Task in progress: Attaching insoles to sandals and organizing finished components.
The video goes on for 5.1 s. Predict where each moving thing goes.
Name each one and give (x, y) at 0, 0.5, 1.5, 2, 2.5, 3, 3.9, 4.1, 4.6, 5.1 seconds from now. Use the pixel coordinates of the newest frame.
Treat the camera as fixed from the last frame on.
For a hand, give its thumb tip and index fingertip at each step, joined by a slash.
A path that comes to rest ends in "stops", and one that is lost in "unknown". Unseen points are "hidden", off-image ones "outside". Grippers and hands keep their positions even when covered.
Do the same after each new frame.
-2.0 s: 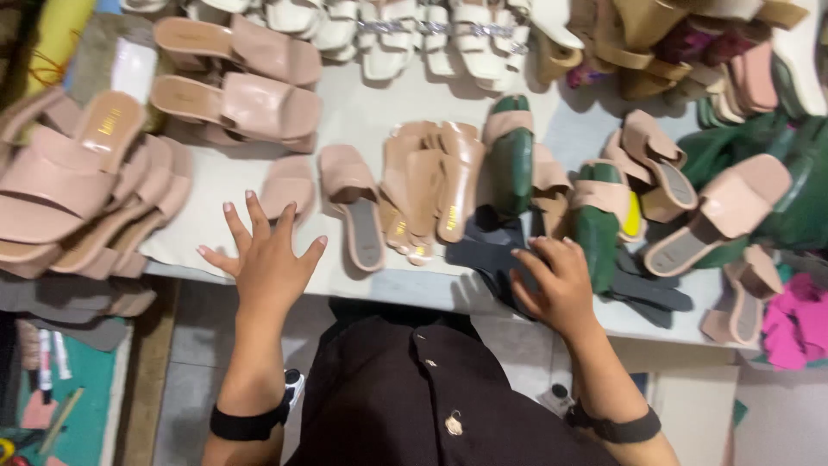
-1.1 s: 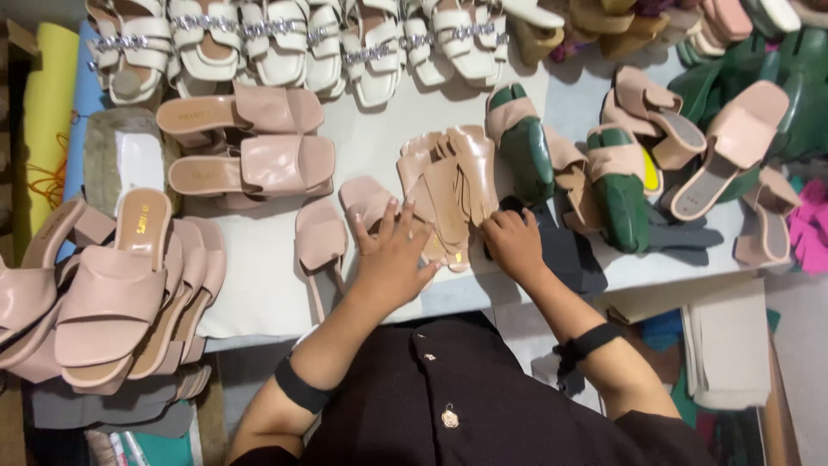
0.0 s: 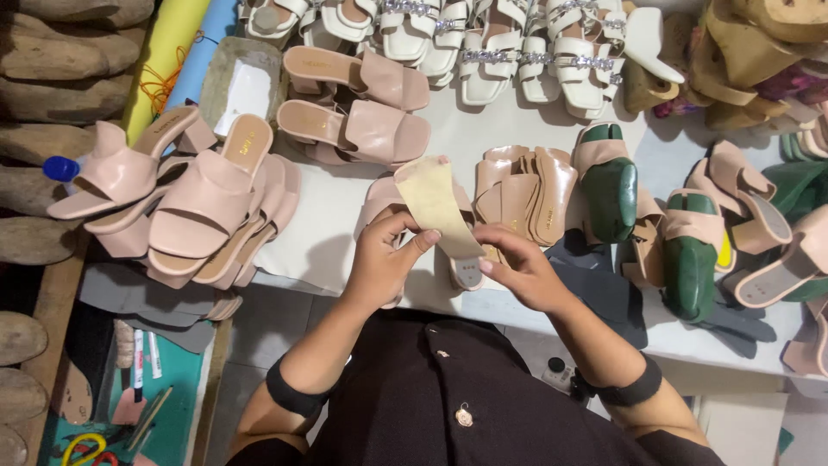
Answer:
tan insole with gold logo: (437, 207) (418, 296) (499, 255) (486, 259) stops
left hand: (436, 237)/(432, 232) (439, 294)/(439, 288) (463, 294)/(462, 280) (461, 302)/(473, 290) (459, 305)/(476, 287) (460, 304)/(476, 289) (453, 296)/(478, 296) (447, 294)/(479, 301) stops
right hand: (486, 259)/(473, 241) (449, 305)/(425, 271) (504, 254)/(506, 253) (485, 254)/(487, 256) (482, 252)/(484, 251) (480, 246)/(476, 242) (480, 247)/(475, 243) (480, 248)/(475, 244) (479, 247)/(473, 242) (480, 249)/(489, 246)

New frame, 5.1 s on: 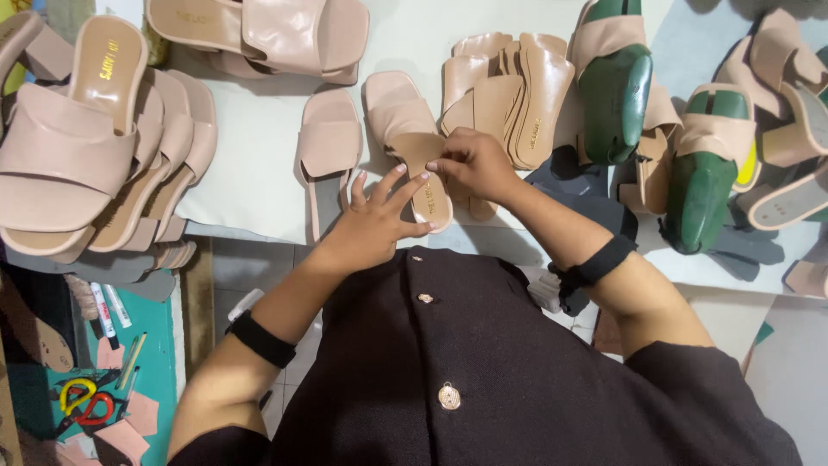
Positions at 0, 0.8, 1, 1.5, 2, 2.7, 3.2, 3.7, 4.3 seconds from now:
tan insole with gold logo: (426, 179) (426, 174) (427, 170) (431, 163) (426, 174) stops
right hand: (432, 169)/(445, 164) (433, 166)/(449, 159) (434, 164)/(449, 158) (438, 157)/(433, 148) (435, 165)/(423, 152) stops

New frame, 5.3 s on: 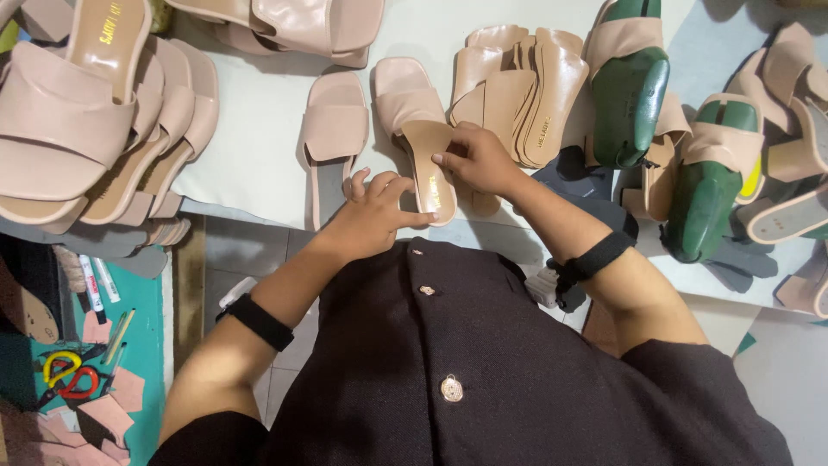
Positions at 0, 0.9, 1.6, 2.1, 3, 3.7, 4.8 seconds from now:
left hand: (393, 222)/(433, 225) (389, 220)/(432, 226) (381, 220)/(428, 223) (384, 221)/(427, 223) (379, 218)/(427, 218) (382, 220)/(426, 212) (415, 175)/(406, 144)
right hand: (436, 159)/(441, 152) (432, 157)/(442, 148) (434, 154)/(448, 153) (429, 152)/(443, 153) (423, 163)/(407, 138) (402, 151)/(399, 135) (421, 178)/(426, 144)

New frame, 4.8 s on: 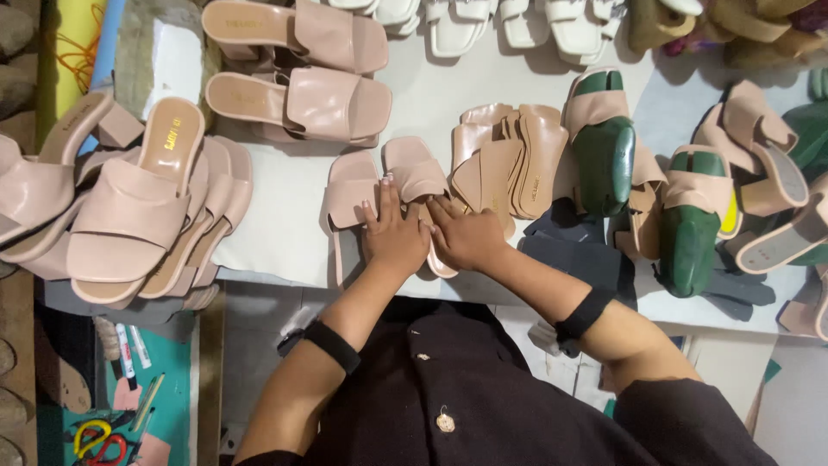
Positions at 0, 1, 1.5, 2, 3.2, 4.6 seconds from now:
left hand: (425, 227)/(413, 200) (418, 219)/(400, 208) (419, 238)/(412, 207) (438, 279)/(441, 243) (441, 271)/(425, 225) (426, 251)/(425, 219)
right hand: (433, 232)/(433, 201) (425, 220)/(434, 200) (442, 256)/(430, 222) (459, 278)/(445, 250) (442, 265)/(446, 222) (447, 254)/(441, 214)

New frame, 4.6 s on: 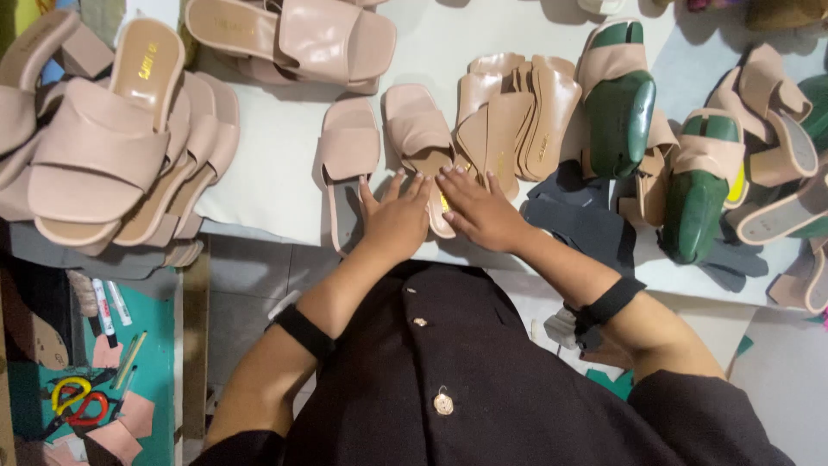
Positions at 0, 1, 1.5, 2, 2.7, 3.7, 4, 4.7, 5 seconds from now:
pink heeled sandal: (423, 153) (423, 153) (423, 153) (423, 153) (413, 168) (289, 150) (260, 150) stops
pink heeled sandal: (349, 171) (349, 171) (349, 171) (349, 171) (337, 188) (259, 246) (282, 223) (409, 174) (398, 168)
tan insole with gold logo: (433, 180) (433, 180) (433, 180) (433, 180) (421, 184) (312, 170) (305, 172) (289, 178) (289, 178)
left hand: (425, 211)/(425, 177) (437, 218)/(433, 179) (442, 230)/(434, 182) (439, 235)/(433, 188) (368, 235)/(299, 177) (286, 303)/(208, 280) (294, 291)/(211, 258) (422, 226)/(388, 180) (440, 216)/(417, 169)
right hand: (447, 214)/(442, 172) (450, 225)/(457, 173) (454, 222)/(463, 181) (448, 214)/(455, 173) (416, 243)/(406, 191) (318, 232)/(306, 191) (319, 215)/(317, 173) (499, 130)/(518, 92) (491, 124)/(500, 108)

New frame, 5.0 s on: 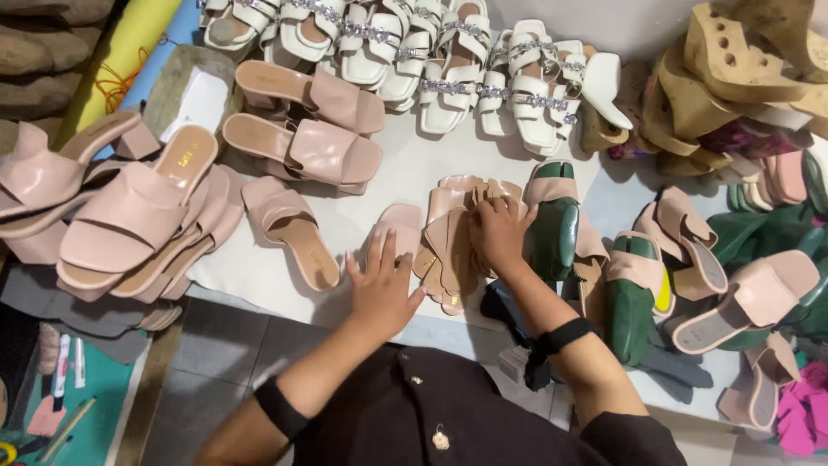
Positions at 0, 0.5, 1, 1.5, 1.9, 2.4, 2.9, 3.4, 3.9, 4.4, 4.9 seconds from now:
tan insole with gold logo: hidden hidden (500, 266) (527, 306) (594, 399) (529, 283) (371, 298) stops
stack of tan insoles: (463, 233) (478, 218) (471, 216) (471, 218) (467, 221) stops
left hand: (425, 290)/(409, 249) (498, 261)/(488, 255) (474, 195)/(472, 191) (474, 160)/(465, 159) (449, 178)/(450, 170) (527, 317)/(516, 289) (365, 310)/(357, 286) (331, 332)/(325, 288) (341, 341)/(351, 330) (343, 341)/(353, 328) (344, 341)/(354, 323)
right hand: (471, 221)/(478, 210) (509, 262)/(510, 254) (520, 296)/(518, 291) (557, 363)/(560, 359) (620, 389)/(631, 390) (557, 279)/(564, 268) (373, 290)/(376, 278) (376, 279)/(378, 268) (375, 277)/(381, 266) (374, 281)/(381, 269) (373, 283)/(382, 274)

